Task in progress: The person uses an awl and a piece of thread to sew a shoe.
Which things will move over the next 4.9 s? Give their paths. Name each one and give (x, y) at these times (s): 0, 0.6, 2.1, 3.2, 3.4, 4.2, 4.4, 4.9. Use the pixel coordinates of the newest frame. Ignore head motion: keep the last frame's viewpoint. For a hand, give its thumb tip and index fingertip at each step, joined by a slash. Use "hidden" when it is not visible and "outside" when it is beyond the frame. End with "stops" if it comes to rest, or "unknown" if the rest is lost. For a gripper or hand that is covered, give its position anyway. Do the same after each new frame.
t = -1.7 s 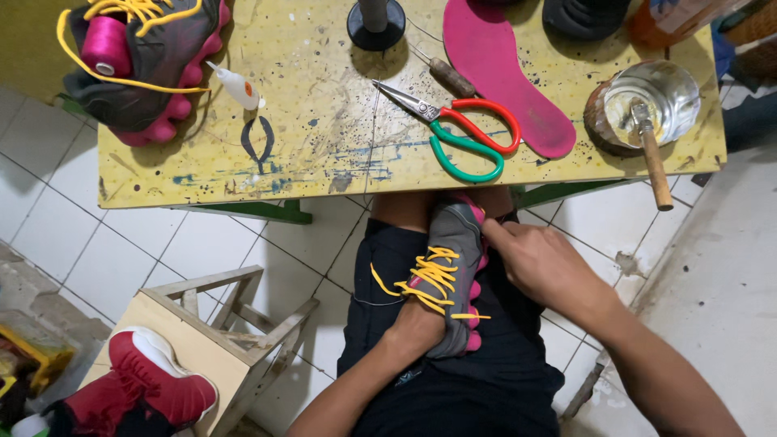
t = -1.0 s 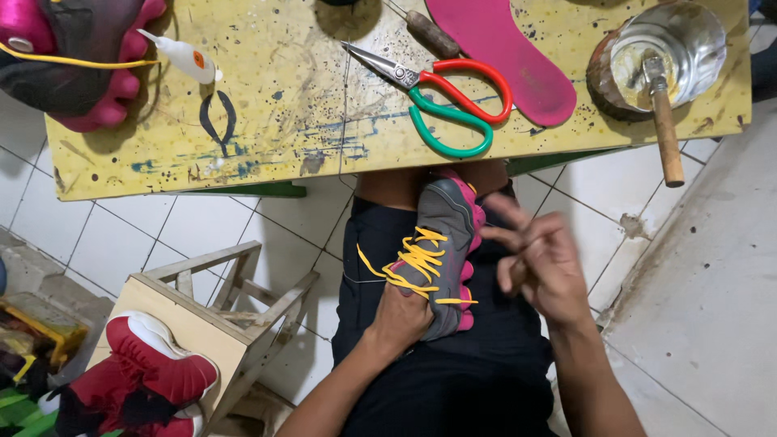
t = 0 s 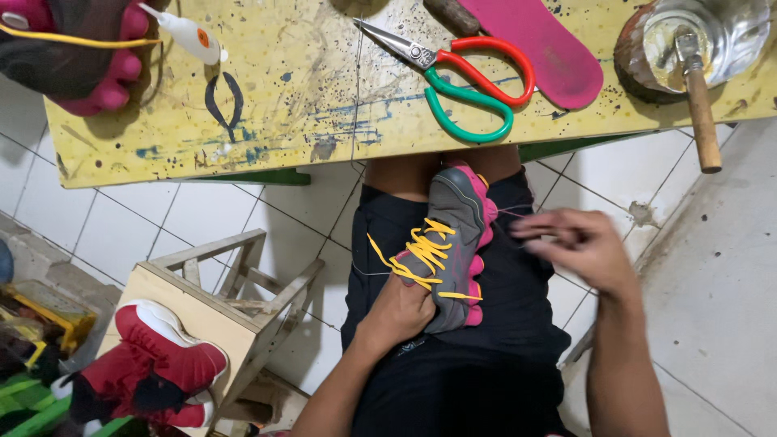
wooden-handled awl: (561, 235) hidden hidden (557, 240) (612, 203) (516, 231) (515, 231) (513, 223)
thin sewing thread: (512, 211) (375, 275) (372, 308) (378, 294) stops
left hand: (434, 282)/(454, 261) (430, 298)/(439, 297) (412, 325)/(425, 324) (469, 266)/(466, 257) (450, 250)/(463, 259) (441, 247)/(463, 243) (440, 245)/(461, 248) (447, 245)/(460, 257)
right hand: (529, 249)/(538, 248) (484, 232)/(494, 189) (468, 232)/(514, 253) (562, 198)/(581, 195) (586, 204)/(588, 172) (505, 224)/(490, 212) (507, 223)/(489, 210) (503, 218)/(488, 211)

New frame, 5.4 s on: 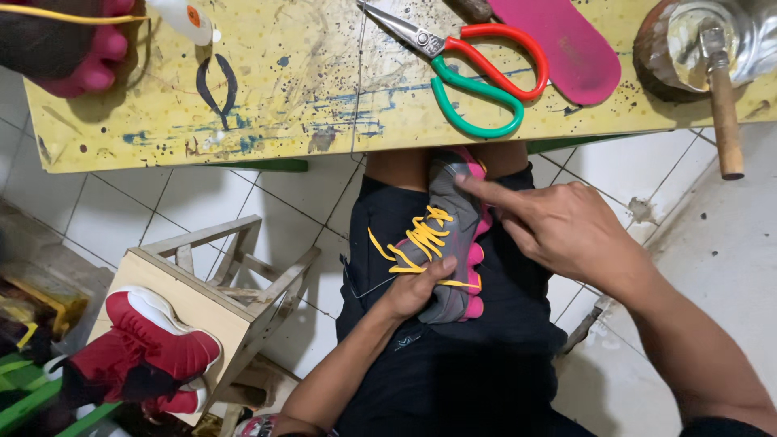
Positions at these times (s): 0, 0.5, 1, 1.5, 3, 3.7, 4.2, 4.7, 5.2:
wooden-handled awl: (500, 214) (494, 213) (495, 216) (517, 218) (501, 214) (505, 217) (588, 217) hidden hidden
thin sewing thread: (367, 291) (360, 293) (361, 298) (362, 278) (364, 273) (366, 274) (525, 208) (507, 240) (513, 217)
left hand: (450, 249)/(455, 259) (453, 254)/(447, 263) (454, 262)/(456, 261) (323, 271)/(335, 271) (478, 276)/(474, 271) (471, 280)/(469, 264) (432, 279)/(446, 263) (430, 268)/(447, 259) (434, 269)/(441, 267)
right hand: (508, 215)/(469, 185) (490, 212)/(465, 197) (481, 213)/(463, 201) (504, 221)/(514, 216) (509, 216)/(508, 219) (508, 219)/(512, 226) (602, 196)/(590, 197) (516, 273)/(500, 281) (517, 253)/(527, 245)

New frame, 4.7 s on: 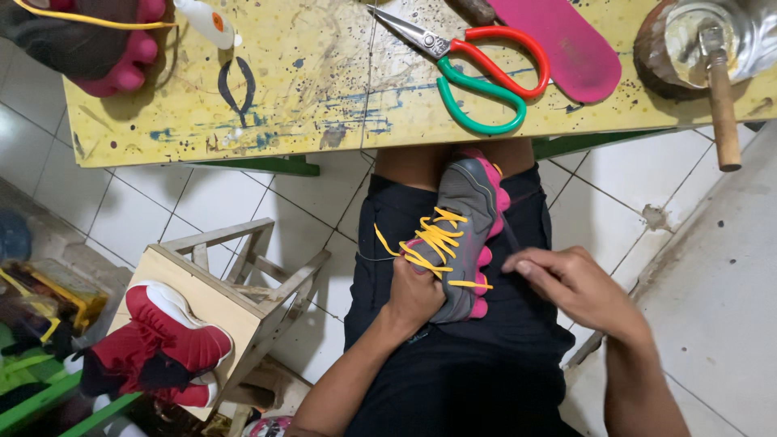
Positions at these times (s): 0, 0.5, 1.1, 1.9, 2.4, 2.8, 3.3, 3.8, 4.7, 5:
wooden-handled awl: hidden hidden hidden hidden hidden hidden hidden (566, 219) (514, 222) (512, 220)
thin sewing thread: (511, 235) (517, 213) (375, 257) (381, 282) (376, 275) (372, 283) (378, 277) (518, 196) (372, 266) (373, 261)
left hand: (435, 263)/(452, 255) (440, 263)/(446, 262) (438, 270)/(453, 248) (319, 293)/(312, 298) (420, 305)/(429, 297) (402, 319)/(418, 317) (447, 326)/(446, 296) (466, 277)/(464, 245) (412, 262)/(417, 238) (447, 260)/(452, 229)
right hand: (519, 266)/(504, 275) (521, 249)/(530, 240) (487, 224)/(513, 172) (481, 239)/(489, 211) (474, 231)/(512, 234) (471, 231)/(513, 232) (475, 236)/(508, 231) (598, 169)/(612, 173) (500, 215)/(485, 203) (499, 211)/(483, 200)

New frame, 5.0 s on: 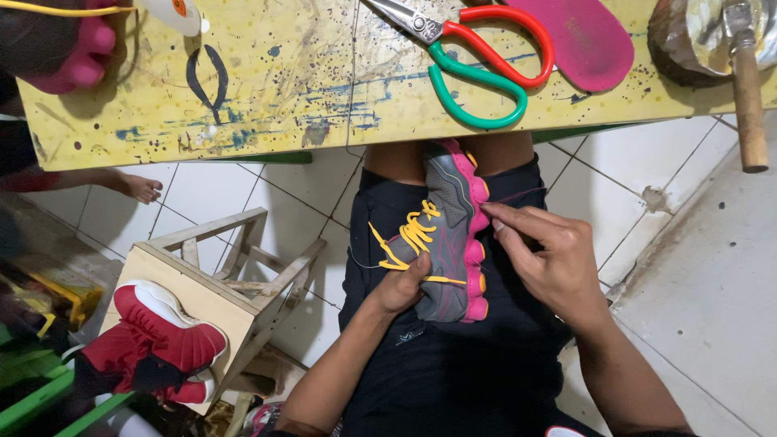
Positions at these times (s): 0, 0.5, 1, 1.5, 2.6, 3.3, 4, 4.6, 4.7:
wooden-handled awl: (510, 228) (492, 211) (491, 215) (490, 220) (500, 213) (499, 216) (501, 216) (534, 263) (541, 251)
thin sewing thread: (364, 265) (362, 264) (356, 266) (355, 270) (358, 287) (355, 269) (356, 266) (364, 263) (506, 216)
left hand: (442, 263)/(446, 229) (441, 261)/(447, 222) (448, 260)/(453, 223) (450, 262)/(455, 244) (380, 302)/(384, 303) (453, 292)/(460, 268) (456, 268)/(461, 252) (440, 267)/(449, 249) (442, 266)/(448, 251)
right hand: (495, 218)/(479, 207) (501, 214)/(497, 216) (498, 221)/(456, 191) (477, 220)/(462, 207) (497, 222)/(516, 223) (498, 216)/(509, 219) (502, 213)/(512, 223) (546, 238)/(548, 256) (552, 227)/(547, 242)

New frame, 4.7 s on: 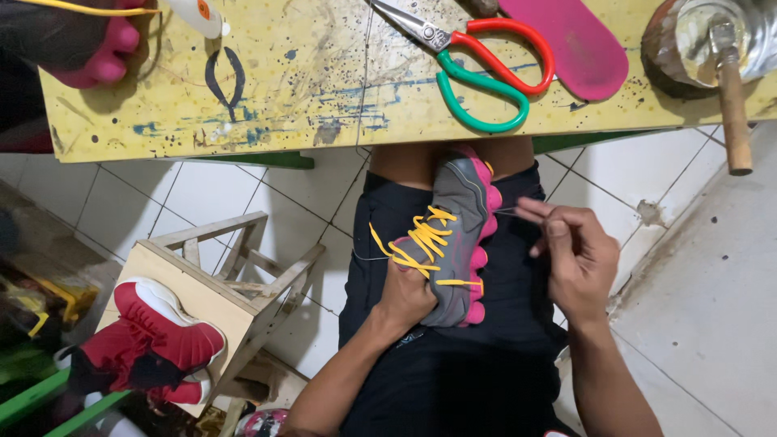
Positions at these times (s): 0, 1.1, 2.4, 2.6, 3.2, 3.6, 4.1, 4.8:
wooden-handled awl: (541, 245) (590, 231) hidden hidden hidden hidden (548, 227) (508, 238)
thin sewing thread: (507, 212) (510, 219) (369, 267) (370, 268) (373, 263) (366, 264) (513, 208) (364, 261)
left hand: (445, 262)/(451, 247) (364, 295)/(385, 297) (414, 297)/(428, 311) (419, 288)/(428, 305) (442, 276)/(441, 288) (449, 255)/(459, 255) (429, 240)/(453, 239) (430, 240)/(454, 239)
right hand: (552, 222)/(547, 236) (585, 221)/(586, 180) (470, 249)/(498, 229) (474, 239)/(495, 233) (474, 242)/(498, 234) (470, 243)/(483, 235) (547, 198)/(559, 190) (494, 231)/(475, 217)

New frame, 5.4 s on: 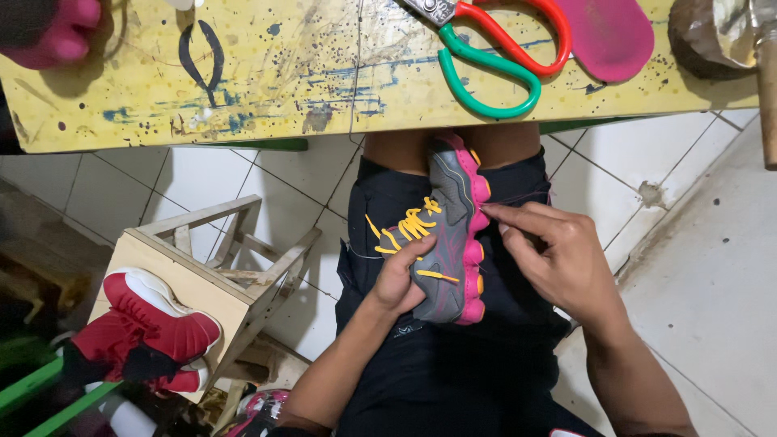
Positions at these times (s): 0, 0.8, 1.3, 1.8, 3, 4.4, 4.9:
wooden-handled awl: (515, 231) (491, 219) (491, 221) (493, 225) (498, 225) (504, 222) (559, 271)
thin sewing thread: (362, 255) (360, 258) (363, 259) (362, 263) (367, 291) (368, 262) (521, 222)
left hand: (437, 232)/(459, 233) (450, 237)/(454, 236) (448, 244)/(450, 253) (455, 249)/(452, 255) (396, 332)/(400, 330) (447, 274)/(453, 259) (461, 271)/(463, 264)
right hand: (505, 227)/(484, 212) (492, 219)/(455, 197) (485, 216)/(459, 202) (479, 220)/(483, 216) (500, 227)/(506, 227) (507, 213)/(497, 210) (592, 241)/(587, 246)

